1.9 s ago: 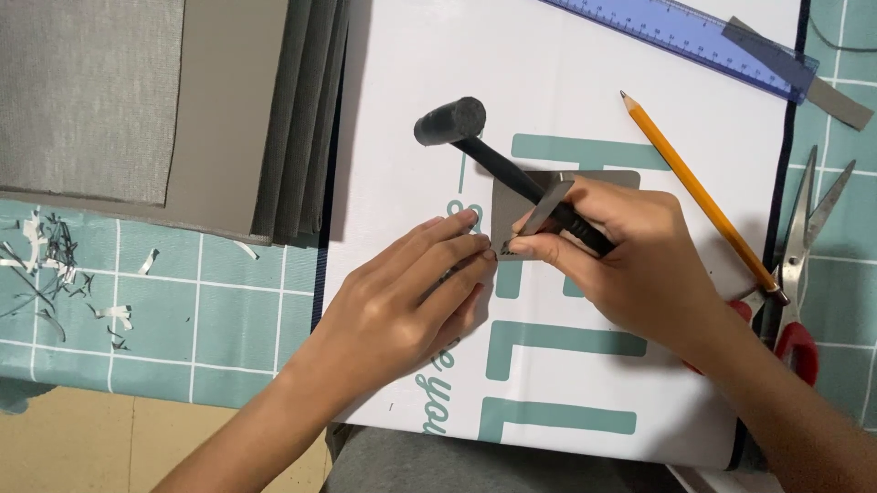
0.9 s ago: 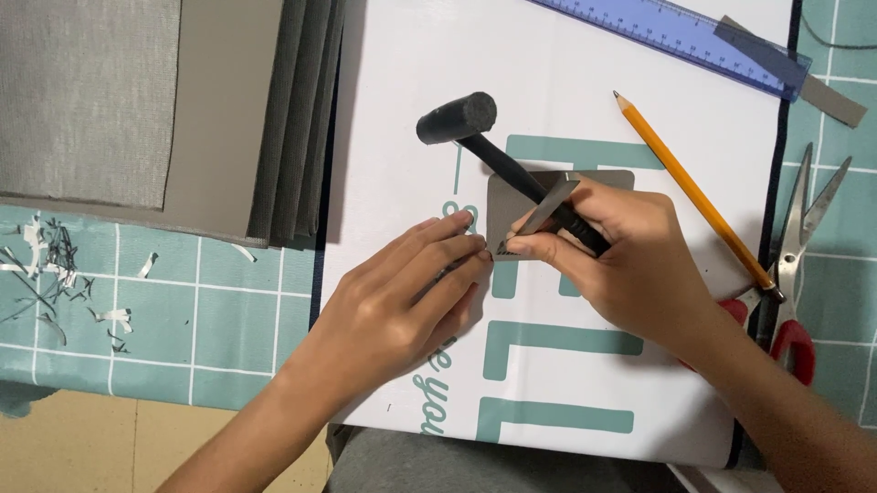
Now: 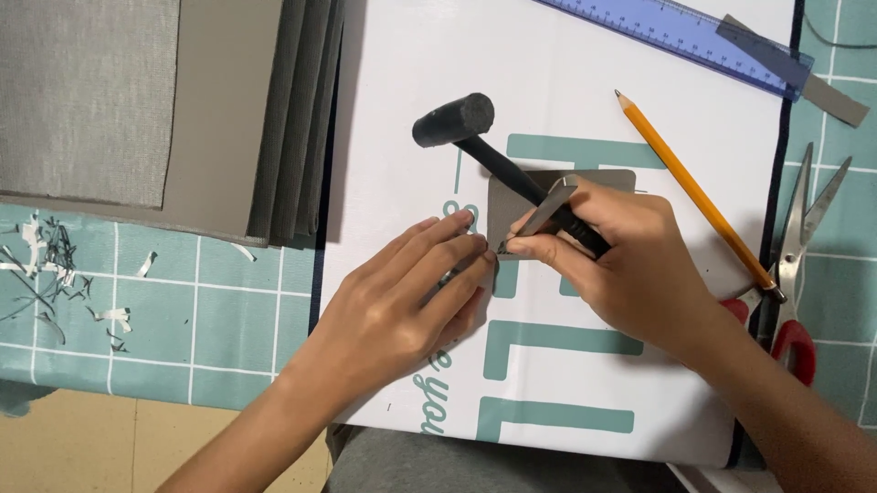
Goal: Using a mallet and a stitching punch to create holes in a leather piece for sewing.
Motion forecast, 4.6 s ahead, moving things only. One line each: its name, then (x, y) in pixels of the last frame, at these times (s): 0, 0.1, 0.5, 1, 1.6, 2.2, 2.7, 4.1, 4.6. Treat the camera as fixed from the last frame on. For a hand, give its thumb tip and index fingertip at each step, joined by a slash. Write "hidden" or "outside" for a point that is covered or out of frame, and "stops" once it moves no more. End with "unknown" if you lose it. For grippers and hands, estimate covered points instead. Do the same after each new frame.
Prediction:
black mallet: (496, 163) (495, 164) (468, 210) (443, 274) (778, 66) (768, 98) (660, 107) (507, 155) (499, 180)
metal stitching punch: (540, 215) (539, 217) (515, 244) (629, 200) (779, 141) (774, 187) (697, 189) (550, 206) (542, 208)
gray rounded leather piece: (552, 205) (552, 205) (552, 205) (552, 205) (552, 205) (563, 211) (570, 215) (563, 205) (563, 205)
left hand: (483, 277)/(486, 266) (483, 278)/(486, 266) (489, 272)/(493, 257) (485, 280)/(494, 255) (498, 262)/(505, 254) (618, 333)/(623, 245) (542, 319)/(532, 270) (521, 311)/(489, 248) (519, 311)/(488, 248)
right hand: (508, 250)/(516, 229) (508, 252)/(516, 229) (505, 259)/(529, 255) (528, 254)/(510, 267) (689, 166)/(703, 166) (692, 199)/(718, 189) (630, 211)/(632, 214) (521, 228)/(531, 235) (514, 236)/(527, 233)

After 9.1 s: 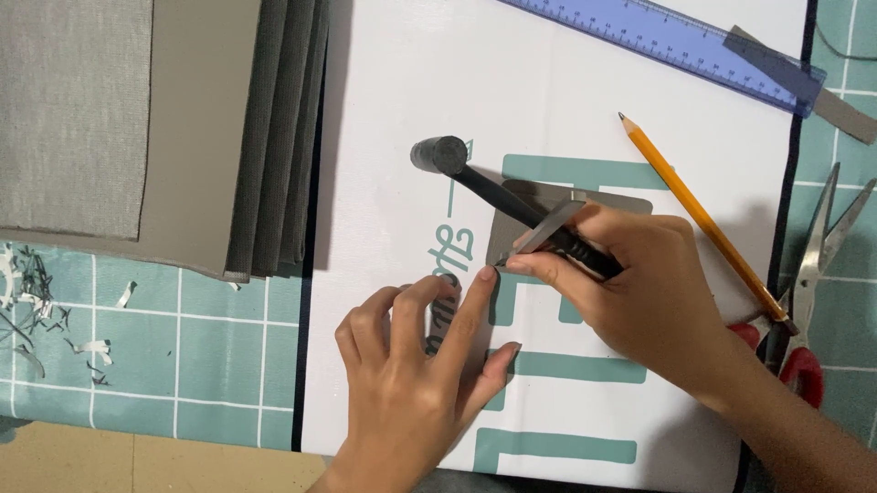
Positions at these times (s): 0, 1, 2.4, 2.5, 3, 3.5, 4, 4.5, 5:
black mallet: (496, 194) (498, 196) (497, 189) (498, 192) (860, 97) (768, 121) (751, 130) (737, 135) (827, 114)
metal stitching punch: (543, 231) (543, 231) (542, 225) (544, 227) (867, 154) (797, 188) (780, 197) (776, 209) (851, 202)
left hand: (513, 340)/(484, 276) (513, 339)/(482, 274) (517, 348)/(506, 276) (517, 347)/(506, 276) (523, 332)/(516, 282) (640, 363)/(618, 293) (655, 378)/(619, 295) (590, 304)/(610, 266) (573, 269)/(593, 247)
right hand: (510, 261)/(517, 258) (510, 264)/(520, 260) (511, 263)/(522, 260) (511, 264)/(522, 261) (752, 183)/(757, 194) (705, 230)/(728, 210) (696, 236)/(723, 225) (689, 230)/(712, 214) (732, 211)/(756, 203)

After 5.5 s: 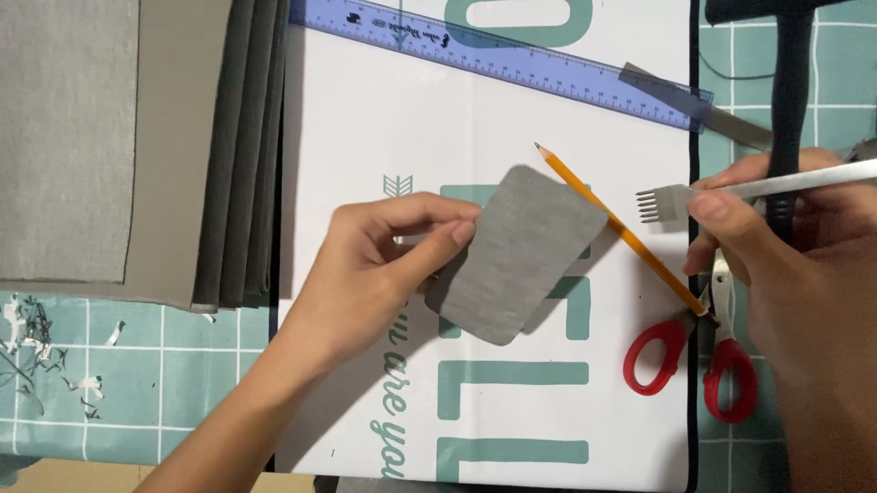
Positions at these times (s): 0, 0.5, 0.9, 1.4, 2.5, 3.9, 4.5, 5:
black mallet: (789, 96) (787, 98) (659, 132) (608, 140) (641, 123) (657, 186) (654, 194) (653, 198)
metal stitching punch: (756, 188) (752, 188) (674, 206) (627, 214) (647, 201) (658, 263) (656, 268) (654, 271)
gray rounded leather piece: (518, 255) (500, 237) (495, 266) (498, 284) (512, 281) stops
left hand: (468, 224)/(494, 225) (512, 286)/(506, 254) (551, 342)/(545, 296) (549, 350)/(553, 292) (534, 392)/(554, 284) (544, 400)/(534, 306) (539, 388)/(531, 306) (539, 388)/(531, 308)
right hand: (697, 186)/(708, 182) (697, 190)/(704, 180) (615, 230)/(630, 219) (580, 231)/(595, 229) (595, 215)/(611, 223) (604, 275)/(629, 265) (602, 277)/(631, 272) (599, 274)/(627, 279)

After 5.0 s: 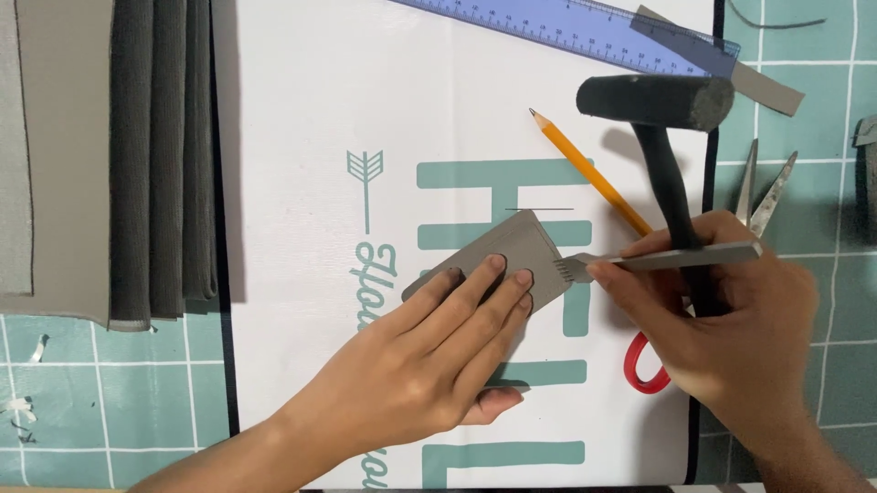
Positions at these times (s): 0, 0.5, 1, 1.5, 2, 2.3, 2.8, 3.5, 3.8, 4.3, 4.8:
black mallet: (663, 175) (661, 162) (674, 156) (611, 193) (574, 223) (594, 210) (623, 185) (619, 187) (618, 191) (607, 203) (594, 201)
metal stitching punch: (660, 260) (661, 255) (665, 254) (643, 268) (635, 281) (647, 274) (666, 264) (663, 264) (664, 265) (657, 271) (649, 266)
gray rounded leather piece: (495, 274) (495, 273) (494, 270) (495, 273) (513, 261) (504, 269) (495, 274) stops
left hand: (532, 403)/(523, 308) (532, 399)/(524, 306) (531, 397)/(520, 308) (531, 400)/(523, 308) (536, 326)/(535, 307) (536, 333)/(532, 309) (521, 345)/(516, 322) (516, 333)/(512, 322) stops
right hand: (598, 264)/(630, 268) (596, 264)/(637, 262) (599, 265)/(636, 262) (582, 267)/(607, 268) (577, 278)/(613, 267) (580, 271)/(602, 265) (587, 269)/(611, 268) (586, 274)/(607, 268) (588, 273)/(610, 269) (582, 275)/(604, 266) (580, 267)/(597, 263)

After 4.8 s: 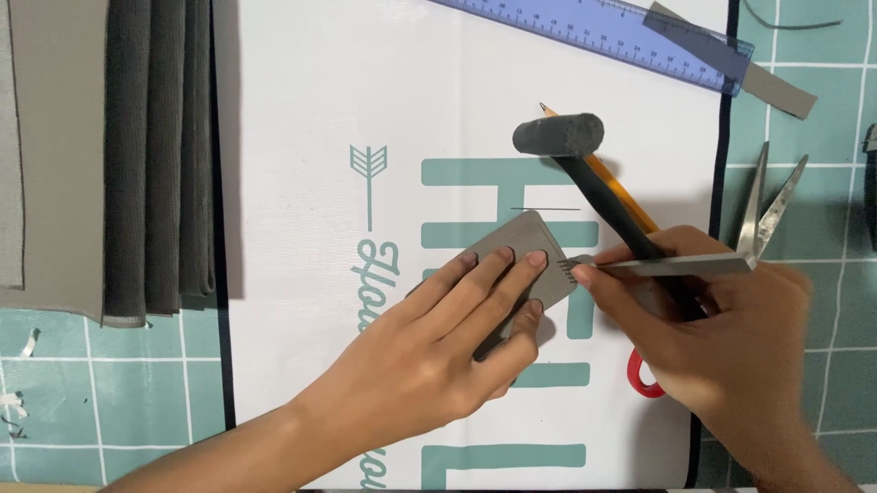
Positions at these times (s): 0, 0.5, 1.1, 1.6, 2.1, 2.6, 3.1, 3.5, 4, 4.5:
black mallet: (603, 200) (595, 192) (543, 165) (845, 151) (706, 208) (637, 243) (608, 259) (585, 279) (802, 322) (712, 308)
metal stitching punch: (658, 267) (647, 264) (660, 297) (678, 322) (612, 294) (611, 292) (591, 300) (606, 288) (622, 276) (608, 283)
gray rounded leather piece: (500, 275) (497, 277) (507, 330) (520, 395) (526, 359) (525, 333) (527, 337) (518, 352) stops
left hand: (521, 329)/(518, 324) (527, 335)/(515, 319) (675, 302)/(691, 300) (661, 341)/(662, 320) (594, 305)/(597, 283) (532, 349)/(549, 335) (539, 344)/(528, 350) (603, 323)/(614, 280) (611, 307)/(607, 278) (617, 312)/(599, 283)
right hand: (587, 266)/(605, 263) (584, 266)/(598, 271) (624, 287)/(668, 328) (774, 245)/(782, 249) (650, 261)/(684, 302) (647, 271)/(696, 273) (624, 296)/(685, 302) (595, 320)/(637, 334) (853, 392)/(851, 340) (766, 422)/(772, 368)

